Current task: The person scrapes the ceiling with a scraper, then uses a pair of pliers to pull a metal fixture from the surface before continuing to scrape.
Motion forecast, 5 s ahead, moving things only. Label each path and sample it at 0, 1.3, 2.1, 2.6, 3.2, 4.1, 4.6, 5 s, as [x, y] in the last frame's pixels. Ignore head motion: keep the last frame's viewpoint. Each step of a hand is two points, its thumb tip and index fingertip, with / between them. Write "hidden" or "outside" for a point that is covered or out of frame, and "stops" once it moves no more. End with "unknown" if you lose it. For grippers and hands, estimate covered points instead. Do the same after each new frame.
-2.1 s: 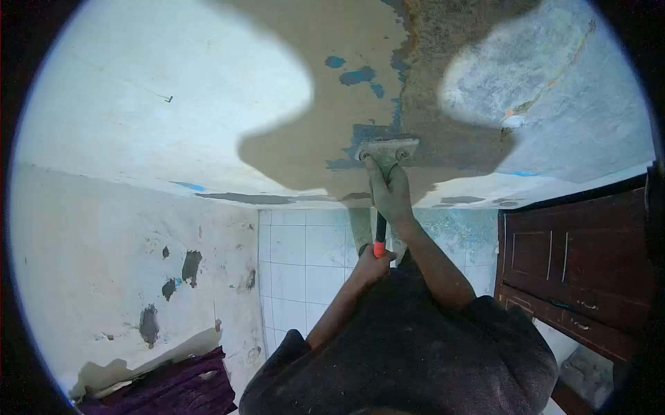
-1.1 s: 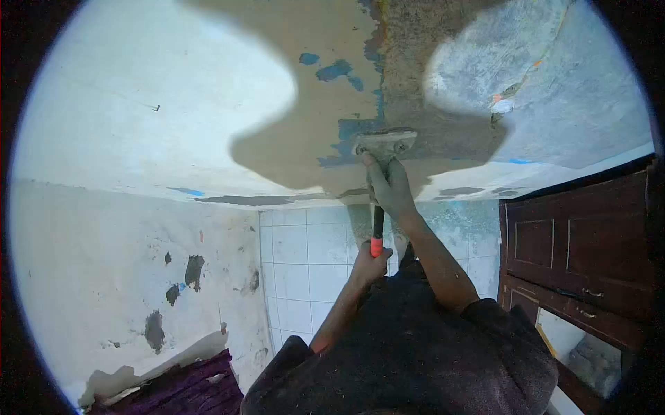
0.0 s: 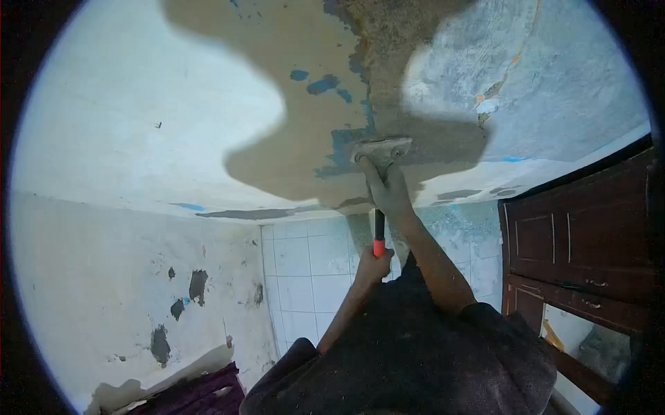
wide metal scraper with red and black handle: [381, 166] [389, 165] [383, 166] [384, 165] [379, 171] [364, 162] [366, 162] [375, 173]
right hand: [365, 165]/[361, 165] [371, 159]/[366, 158] [369, 163]/[365, 160] [364, 159]/[361, 159] [361, 168]/[360, 165] [341, 159]/[339, 159] [359, 170]/[354, 188] [366, 182]/[366, 201]

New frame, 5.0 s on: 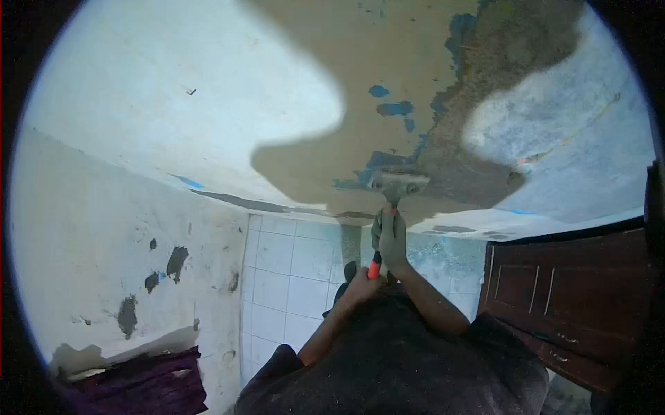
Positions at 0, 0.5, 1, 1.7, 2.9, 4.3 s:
wide metal scraper with red and black handle: [394, 197] [393, 196] [399, 198] [395, 194] [395, 194] [406, 177]
left hand: [382, 276]/[376, 278] [382, 282]/[377, 284] [380, 284]/[373, 284] [385, 280]/[379, 288] [379, 275]/[371, 284] [380, 261]/[375, 267]
right hand: [389, 207]/[383, 225] [383, 205]/[378, 221] [387, 206]/[380, 221] [383, 202]/[376, 219] [387, 198]/[383, 221] [400, 185]/[391, 207]

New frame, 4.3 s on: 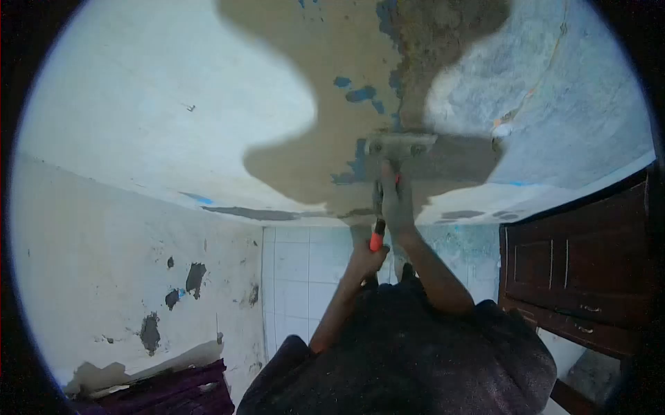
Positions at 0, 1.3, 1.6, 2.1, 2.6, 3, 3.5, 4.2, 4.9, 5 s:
wide metal scraper with red and black handle: [395, 162] [402, 182] [397, 178] [398, 182] [383, 188] [382, 186] [383, 181] [382, 177] [375, 177] [371, 183]
left hand: [385, 247]/[381, 254] [411, 258]/[405, 261] [397, 233]/[399, 236] [397, 193]/[408, 204] [376, 189]/[393, 205] [378, 186]/[386, 204] [377, 184]/[384, 201] [378, 185]/[385, 193] [374, 186]/[379, 205] [372, 191]/[378, 206]
right hand: [386, 167]/[381, 188] [396, 185]/[396, 204] [392, 185]/[387, 198] [388, 269]/[390, 268] [384, 267]/[389, 276] [367, 266]/[370, 274] [367, 262]/[371, 270] [371, 258]/[373, 263] [372, 257]/[375, 267] [368, 262]/[372, 271]

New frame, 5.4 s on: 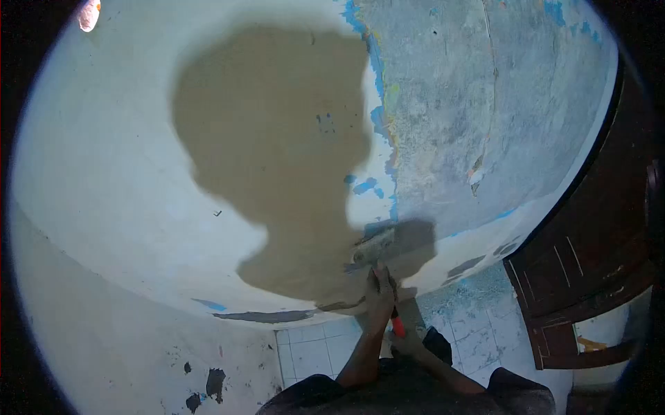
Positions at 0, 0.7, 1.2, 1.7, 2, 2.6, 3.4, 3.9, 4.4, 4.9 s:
wide metal scraper with red and black handle: [377, 259] [373, 255] [374, 262] [374, 250] [370, 261] [368, 263] [367, 261] [369, 257] [355, 242] [377, 257]
left hand: [380, 266]/[389, 280] [376, 264]/[382, 280] [383, 267]/[388, 279] [377, 256]/[385, 272] [377, 265]/[384, 280] [373, 266]/[382, 279] [371, 266]/[378, 282] [372, 261]/[381, 277] [359, 253]/[372, 269] [382, 263]/[388, 276]
right hand: [389, 335]/[395, 338] [384, 336]/[390, 341] [387, 335]/[394, 339] [385, 329]/[392, 332] [387, 335]/[394, 335] [386, 334]/[395, 338] [387, 337]/[395, 341] [386, 331]/[395, 337] [384, 322]/[390, 324] [390, 333]/[397, 336]

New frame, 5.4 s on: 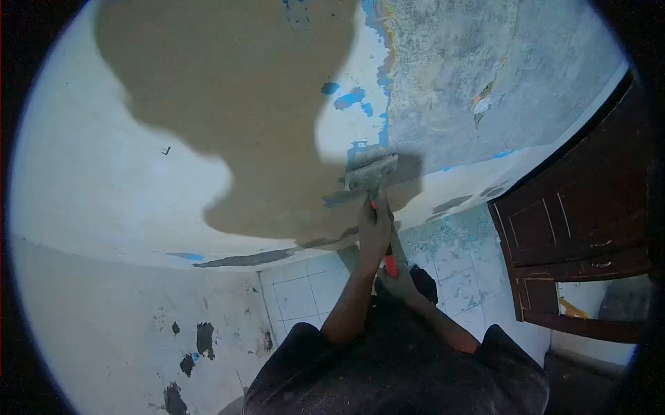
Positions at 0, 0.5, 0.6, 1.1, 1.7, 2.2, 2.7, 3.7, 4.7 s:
wide metal scraper with red and black handle: [373, 186] [383, 180] [382, 180] [377, 177] [385, 181] [393, 171] [384, 179] [386, 174] [465, 164]
left hand: [384, 193]/[386, 208] [394, 184]/[401, 199] [392, 180]/[401, 199] [392, 181]/[398, 203] [396, 185]/[400, 201] [405, 172]/[408, 192] [384, 185]/[397, 200] [391, 183]/[405, 196] [482, 160]/[484, 171]
right hand: [378, 273]/[386, 279] [396, 266]/[400, 274] [398, 269]/[400, 276] [387, 267]/[387, 268] [392, 263]/[398, 271] [395, 255]/[402, 266] [389, 258]/[397, 269] [399, 256]/[406, 263] [453, 225]/[456, 232]

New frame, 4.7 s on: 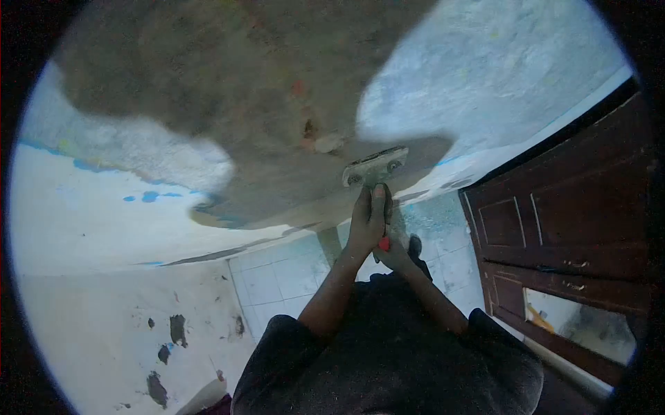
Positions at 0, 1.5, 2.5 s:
wide metal scraper with red and black handle: [376, 181] [463, 165] [478, 147]
left hand: [378, 188]/[385, 198] [487, 162]/[486, 172] [509, 143]/[513, 162]
right hand: [368, 244]/[374, 250] [448, 235]/[453, 237] [476, 229]/[477, 230]

